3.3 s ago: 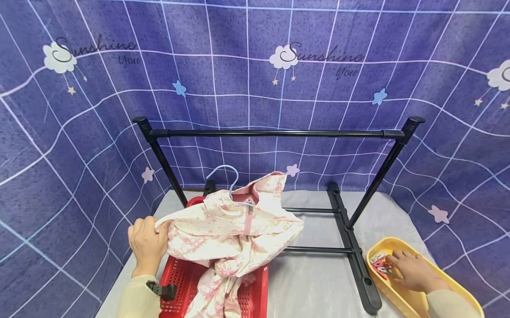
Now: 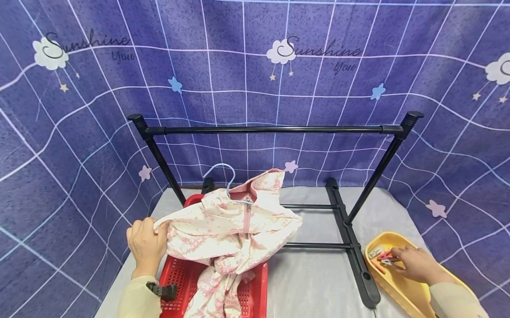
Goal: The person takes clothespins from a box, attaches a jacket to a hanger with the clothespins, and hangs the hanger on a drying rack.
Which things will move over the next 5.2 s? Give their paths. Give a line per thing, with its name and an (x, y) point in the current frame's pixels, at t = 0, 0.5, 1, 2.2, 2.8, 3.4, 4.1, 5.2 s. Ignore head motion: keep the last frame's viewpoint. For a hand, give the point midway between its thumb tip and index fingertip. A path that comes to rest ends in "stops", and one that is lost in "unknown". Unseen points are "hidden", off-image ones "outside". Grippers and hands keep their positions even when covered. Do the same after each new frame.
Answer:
white clothespin: hidden (390, 257) (387, 251) (384, 236) (382, 232) (378, 228) (370, 223) (359, 219)
right hand: (388, 264) (391, 262) (386, 254) (385, 240) (381, 235) (378, 230) (370, 226) (362, 222)

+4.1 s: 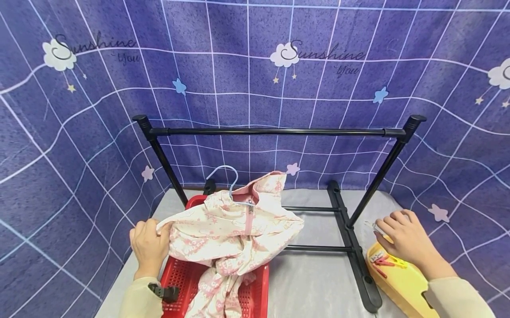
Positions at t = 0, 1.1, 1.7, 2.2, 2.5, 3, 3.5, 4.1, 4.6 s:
white clothespin: (372, 226) (361, 222) (356, 222) (347, 224) (341, 224) (335, 223) (329, 225) (323, 225) (317, 225)
right hand: (372, 229) (364, 225) (358, 225) (349, 227) (342, 226) (337, 225) (330, 224) (324, 225) (319, 226)

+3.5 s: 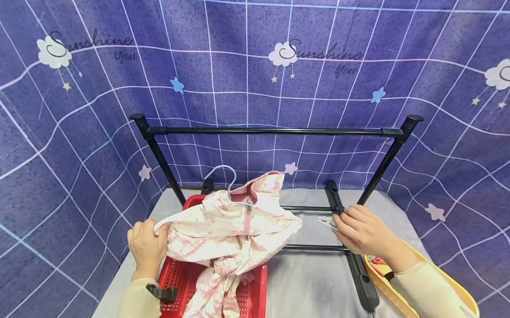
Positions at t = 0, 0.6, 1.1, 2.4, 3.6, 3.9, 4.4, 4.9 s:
white clothespin: (328, 224) (321, 225) (315, 225) (296, 224) (278, 226) (274, 226) (269, 226) (263, 226)
right hand: (328, 224) (322, 225) (317, 225) (296, 226) (281, 227) (277, 228) (272, 228) (266, 227)

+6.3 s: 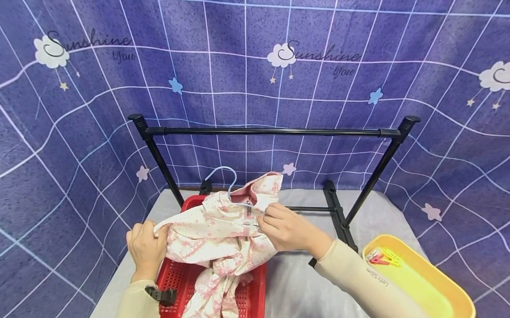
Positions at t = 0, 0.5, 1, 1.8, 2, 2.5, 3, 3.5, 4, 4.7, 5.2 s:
white clothespin: (250, 224) (246, 223) (240, 221) (228, 223) (224, 223) (216, 222) (204, 221) (198, 221) (193, 218) (190, 216) (189, 213)
right hand: (257, 224) (253, 221) (246, 220) (235, 221) (232, 221) (224, 221) (215, 221) (208, 221) (202, 220) (199, 218) (196, 217)

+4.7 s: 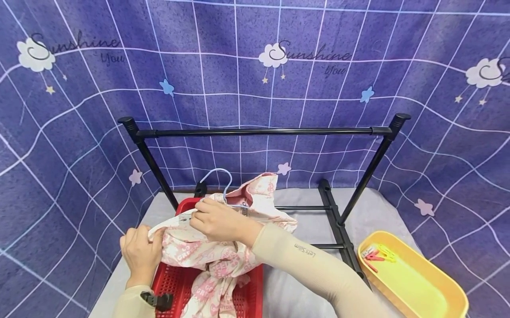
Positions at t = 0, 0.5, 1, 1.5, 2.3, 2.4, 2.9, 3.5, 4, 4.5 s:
right hand: (193, 221) (190, 220) (185, 220) (184, 220) (181, 218) (181, 218) (176, 216) stops

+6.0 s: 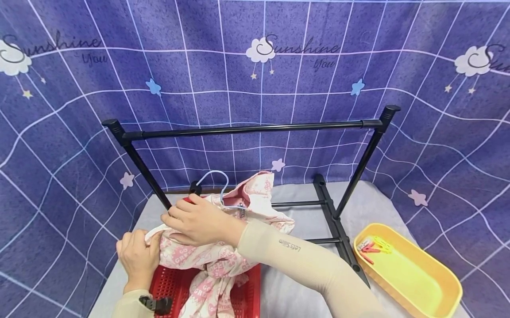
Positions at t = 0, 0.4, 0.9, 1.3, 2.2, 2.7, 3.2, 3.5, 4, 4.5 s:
right hand: (162, 228) (165, 234) (170, 242) (176, 246) (189, 259) (200, 258) (214, 258) (220, 257) (229, 257) (239, 253)

